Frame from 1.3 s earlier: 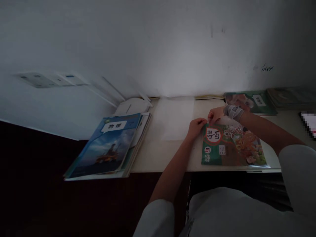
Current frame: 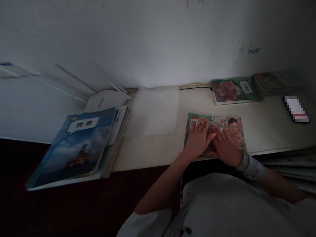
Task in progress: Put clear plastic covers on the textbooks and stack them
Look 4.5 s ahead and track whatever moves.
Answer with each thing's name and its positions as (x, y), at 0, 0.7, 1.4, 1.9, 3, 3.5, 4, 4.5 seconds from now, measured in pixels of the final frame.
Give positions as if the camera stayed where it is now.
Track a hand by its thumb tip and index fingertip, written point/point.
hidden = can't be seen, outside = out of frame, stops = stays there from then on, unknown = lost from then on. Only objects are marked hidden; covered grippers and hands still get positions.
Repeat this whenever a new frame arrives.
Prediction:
left hand: (211, 132)/(210, 121) (191, 120)/(191, 123) (189, 116)/(190, 116) (190, 114)/(190, 115) (188, 113)/(188, 117) (188, 112)/(188, 116) (187, 127)/(187, 129) (186, 140)/(189, 138)
right hand: (207, 151)/(205, 134) (242, 121)/(241, 123) (239, 115)/(237, 117) (237, 113)/(235, 115) unknown

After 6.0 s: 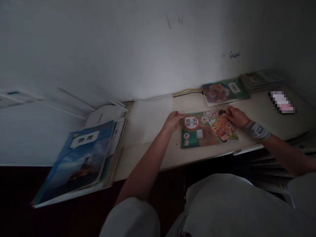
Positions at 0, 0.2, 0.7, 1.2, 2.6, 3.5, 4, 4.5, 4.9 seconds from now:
green illustrated textbook in clear cover: (208, 128) (209, 138) (211, 144) (202, 112) (213, 133) (208, 139) (210, 125) (208, 120) (205, 115)
left hand: (187, 115)/(184, 115) (191, 123)/(189, 122) (190, 125)/(188, 129) (176, 131)/(183, 128) (217, 151)/(218, 142) (187, 143)/(189, 143) (188, 112)/(187, 114) unknown
right hand: (227, 116)/(227, 111) (229, 118)/(227, 111) (221, 124)/(214, 118) (231, 108)/(225, 106) (225, 159)/(224, 159) (220, 132)/(224, 136) (213, 104)/(217, 103) (212, 100)/(213, 101) (218, 94)/(216, 96)

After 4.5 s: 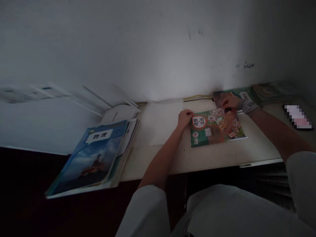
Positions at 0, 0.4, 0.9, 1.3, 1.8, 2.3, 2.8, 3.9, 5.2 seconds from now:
green illustrated textbook in clear cover: (217, 126) (215, 123) (218, 134) (218, 136) (218, 134) (217, 134) (218, 136) (216, 129) (224, 119)
right hand: (222, 108)/(223, 109) (231, 103)/(228, 105) (249, 158)/(243, 156) (242, 148)/(245, 151) (238, 146)/(241, 147) (235, 154)/(235, 147) (236, 173)/(233, 153) (239, 109)/(245, 113) unknown

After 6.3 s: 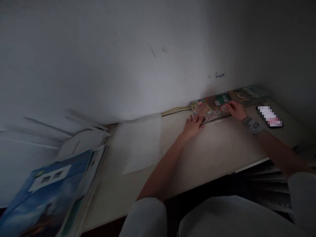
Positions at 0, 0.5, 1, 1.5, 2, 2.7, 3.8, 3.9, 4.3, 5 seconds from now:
clear plastic book cover: (138, 144) (138, 144) (138, 144) (138, 144) (138, 144) (138, 144) (138, 144) (138, 144) (138, 144) (145, 144)
left hand: (204, 126)/(204, 117) (204, 125)/(203, 118) (205, 122)/(206, 121) (206, 118)/(205, 117) (207, 118)/(206, 119) (208, 119)/(209, 117) (204, 125)/(206, 118) (203, 124)/(205, 117) (203, 123)/(200, 113) (151, 160)/(145, 153)
right hand: (223, 109)/(221, 109) (224, 118)/(221, 112) (223, 118)/(220, 118) (221, 114)/(220, 113) (224, 116)/(224, 116) (223, 116)/(223, 117) (235, 115)/(230, 109) (235, 115)/(230, 110) (235, 113)/(230, 107) (162, 164)/(163, 150)

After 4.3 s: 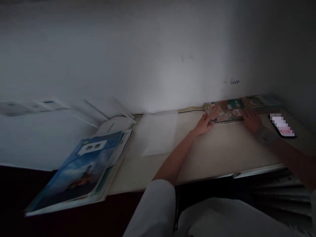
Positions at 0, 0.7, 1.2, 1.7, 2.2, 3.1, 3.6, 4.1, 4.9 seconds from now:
blue physics textbook: (79, 171) (79, 171) (79, 171) (79, 171) (79, 171) (79, 171) (88, 167) (82, 163) (178, 150)
clear plastic book cover: (159, 134) (160, 134) (169, 127) (204, 157) (160, 133) (197, 154) (193, 155) (193, 155) (199, 153)
left hand: (214, 123)/(211, 114) (165, 147)/(161, 141) (151, 148)/(164, 140) (209, 166)/(207, 149) (153, 155)/(155, 145) (187, 174)/(183, 161) (108, 173)/(90, 173) (80, 176)/(83, 184) (164, 157)/(162, 169)
right hand: (245, 117)/(241, 111) (174, 152)/(176, 141) (176, 136)/(178, 132) (209, 156)/(215, 162) (200, 188)/(199, 157) (216, 183)/(210, 166) (224, 169)/(220, 158) (223, 171)/(220, 161) (220, 170)/(217, 161)

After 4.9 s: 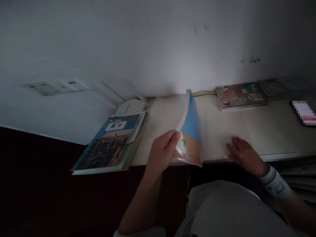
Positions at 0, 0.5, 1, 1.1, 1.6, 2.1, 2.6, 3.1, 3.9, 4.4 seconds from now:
blue physics textbook: (190, 132) (216, 135) (206, 135) (205, 135) (201, 137) (201, 139) (205, 137) (206, 138) stops
clear plastic book cover: (209, 137) (221, 134) (221, 134) (221, 134) (221, 134) (243, 137) stops
left hand: (178, 135)/(177, 146) (203, 140)/(204, 142) unknown
right hand: (230, 154)/(227, 145) (231, 150)/(228, 140) (237, 136)/(237, 140) (237, 134)/(238, 140) (230, 137)/(226, 137) (247, 139)/(249, 129) (245, 133)/(246, 125) (247, 137)/(246, 129) (249, 154)/(246, 145) (240, 156)/(245, 144)

